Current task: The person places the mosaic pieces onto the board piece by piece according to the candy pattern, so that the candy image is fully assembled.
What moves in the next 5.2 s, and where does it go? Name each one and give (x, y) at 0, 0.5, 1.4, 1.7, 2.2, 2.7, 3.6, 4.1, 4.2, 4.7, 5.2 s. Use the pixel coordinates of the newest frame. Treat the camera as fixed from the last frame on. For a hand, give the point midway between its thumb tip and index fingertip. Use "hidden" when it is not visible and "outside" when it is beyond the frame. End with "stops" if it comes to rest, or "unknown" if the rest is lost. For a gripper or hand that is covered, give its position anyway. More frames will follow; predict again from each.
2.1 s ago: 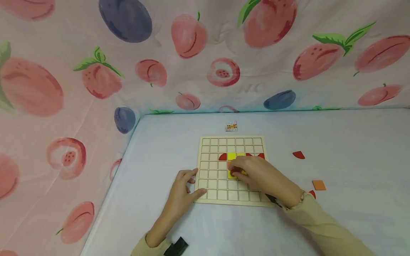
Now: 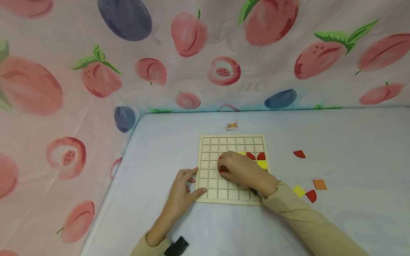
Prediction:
orange square tile: (320, 184) (320, 184) (320, 184) (320, 184) (320, 184) (320, 184) (318, 183) (311, 180) (307, 179) (286, 174) (263, 169)
right hand: (221, 175) (230, 172) (261, 172) (269, 173) (286, 178) (304, 184) (317, 189) (307, 183) (304, 182) (284, 177) (262, 171)

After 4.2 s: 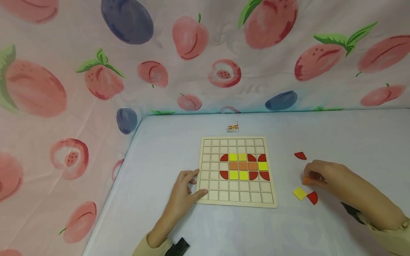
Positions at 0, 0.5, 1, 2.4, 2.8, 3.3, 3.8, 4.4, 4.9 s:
orange square tile: (307, 181) (286, 175) (264, 170) (228, 165) (225, 166) stops
right hand: (305, 184) (284, 178) (262, 173) (226, 166) (223, 166) (224, 166) (223, 165) (231, 166) (250, 167)

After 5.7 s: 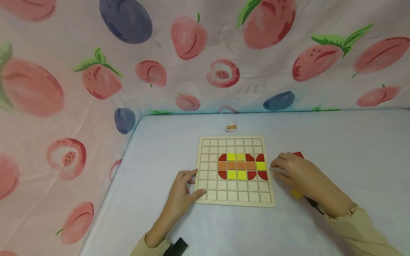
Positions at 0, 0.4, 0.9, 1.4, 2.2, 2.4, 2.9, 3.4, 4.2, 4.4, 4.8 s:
yellow square tile: (297, 194) (297, 194) (297, 194) (297, 194) (298, 192) (298, 192) (284, 186) (261, 176) (232, 166) (223, 167) (217, 166)
right hand: (273, 173) (281, 180) (287, 189) (292, 192) (296, 195) (296, 195) (283, 188) (261, 179) (232, 169) (224, 168) (217, 166)

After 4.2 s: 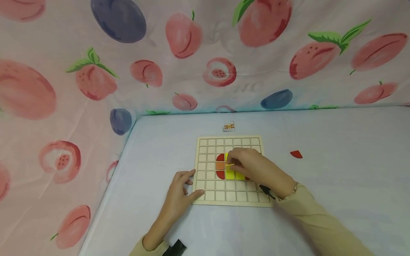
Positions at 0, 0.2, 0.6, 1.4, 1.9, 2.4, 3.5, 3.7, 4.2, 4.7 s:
yellow square tile: (229, 166) (221, 168) (215, 166) (211, 166) stops
right hand: (230, 169) (222, 168) (215, 166) (212, 166) (211, 166) (215, 164) (255, 161) (263, 159) (278, 159) (288, 159)

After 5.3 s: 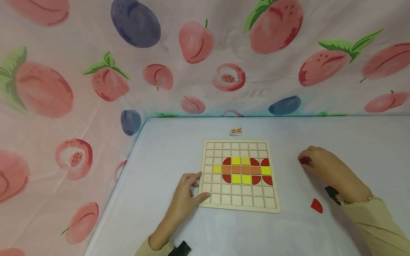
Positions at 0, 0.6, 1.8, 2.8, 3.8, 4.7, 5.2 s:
red quarter-circle tile: (304, 161) (301, 159) (262, 154) (229, 156) (217, 159) stops
right hand: (301, 165) (300, 163) (260, 156) (228, 157) (215, 159) stops

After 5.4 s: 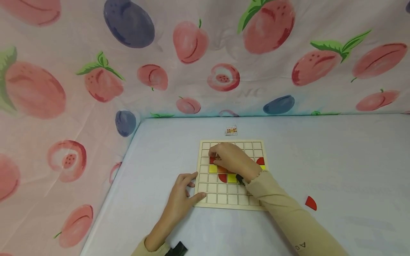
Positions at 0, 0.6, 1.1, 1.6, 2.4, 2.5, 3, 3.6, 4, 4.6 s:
red quarter-circle tile: (311, 203) (311, 203) (311, 203) (311, 203) (311, 203) (311, 203) (311, 203) (311, 201) (309, 198) (295, 191)
right hand: (212, 160) (222, 162) (239, 164) (255, 170) (285, 181) (289, 185) (301, 197) (304, 202) (303, 202) (294, 195)

